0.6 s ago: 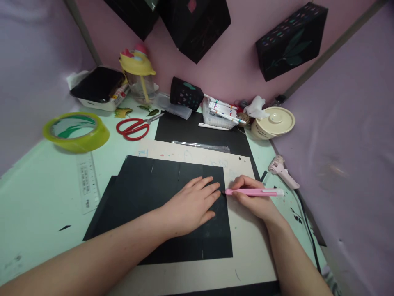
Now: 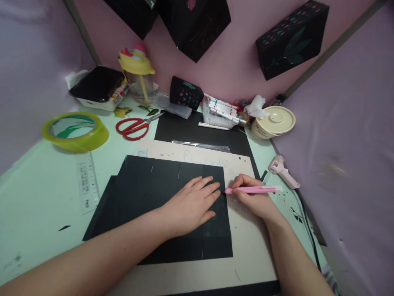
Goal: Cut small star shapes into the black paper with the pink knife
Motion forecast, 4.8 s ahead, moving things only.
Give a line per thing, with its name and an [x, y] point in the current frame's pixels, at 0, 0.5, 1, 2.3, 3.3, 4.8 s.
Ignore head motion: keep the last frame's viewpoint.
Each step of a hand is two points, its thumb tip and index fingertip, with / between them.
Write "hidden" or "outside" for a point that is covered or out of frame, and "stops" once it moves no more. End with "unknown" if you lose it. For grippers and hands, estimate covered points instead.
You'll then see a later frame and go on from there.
pink craft knife: [252, 190] [251, 188] [248, 180] stops

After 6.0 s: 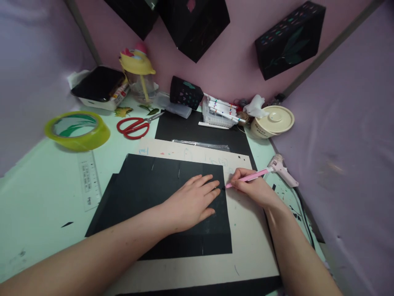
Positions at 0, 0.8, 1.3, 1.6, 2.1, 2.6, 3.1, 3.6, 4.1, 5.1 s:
pink craft knife: [248, 178] [264, 184] [244, 199] [242, 197] [238, 201] [237, 203] [239, 201] stops
left hand: [215, 211]/[221, 193] [213, 205]/[218, 187] [211, 202]/[216, 185] unknown
right hand: [233, 183]/[234, 186] [242, 182]/[239, 180] [228, 186]/[226, 187] [227, 186]/[225, 187] [224, 187]/[222, 189] stops

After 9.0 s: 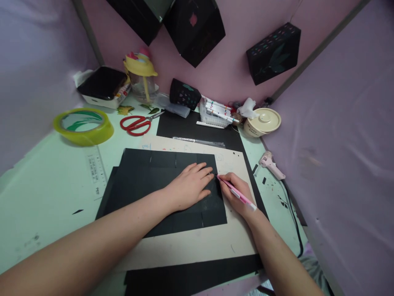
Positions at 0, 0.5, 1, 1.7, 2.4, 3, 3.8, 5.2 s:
pink craft knife: [236, 192] [237, 193] [243, 186] [242, 183] [240, 183] [241, 188] stops
right hand: [222, 184]/[220, 183] [223, 183]/[220, 182] [229, 178]/[226, 176] [226, 177]/[224, 180] [225, 177]/[223, 179] [225, 181]/[223, 181] stops

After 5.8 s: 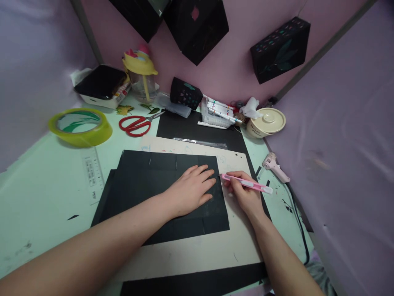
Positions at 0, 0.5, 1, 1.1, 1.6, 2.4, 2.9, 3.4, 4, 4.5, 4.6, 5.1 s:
pink craft knife: [245, 183] [244, 182] [244, 181] [244, 181] [244, 182] [243, 182] [242, 189] [232, 201] [232, 202] [238, 196] stops
right hand: [231, 177]/[227, 177] [230, 177]/[225, 178] [230, 177]/[226, 178] [230, 178]/[226, 178] [230, 177]/[227, 177] [229, 177]/[225, 177] [227, 183]/[224, 181] [221, 187]/[218, 190] [221, 187]/[218, 191] [226, 185]/[223, 185] stops

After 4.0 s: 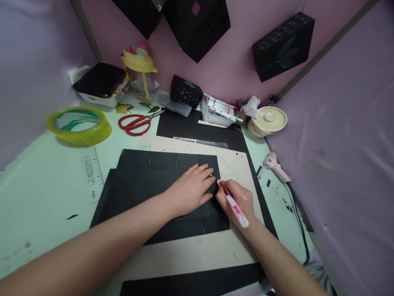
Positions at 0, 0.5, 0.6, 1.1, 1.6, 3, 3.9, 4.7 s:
pink craft knife: [233, 202] [239, 196] [239, 196] [237, 198] [247, 189] [245, 177] stops
right hand: [221, 187]/[219, 191] [226, 185]/[223, 185] [225, 184]/[223, 185] [224, 186]/[221, 187] [234, 181]/[233, 174] [231, 175]/[228, 177] [231, 173]/[228, 173] [229, 172]/[225, 174]

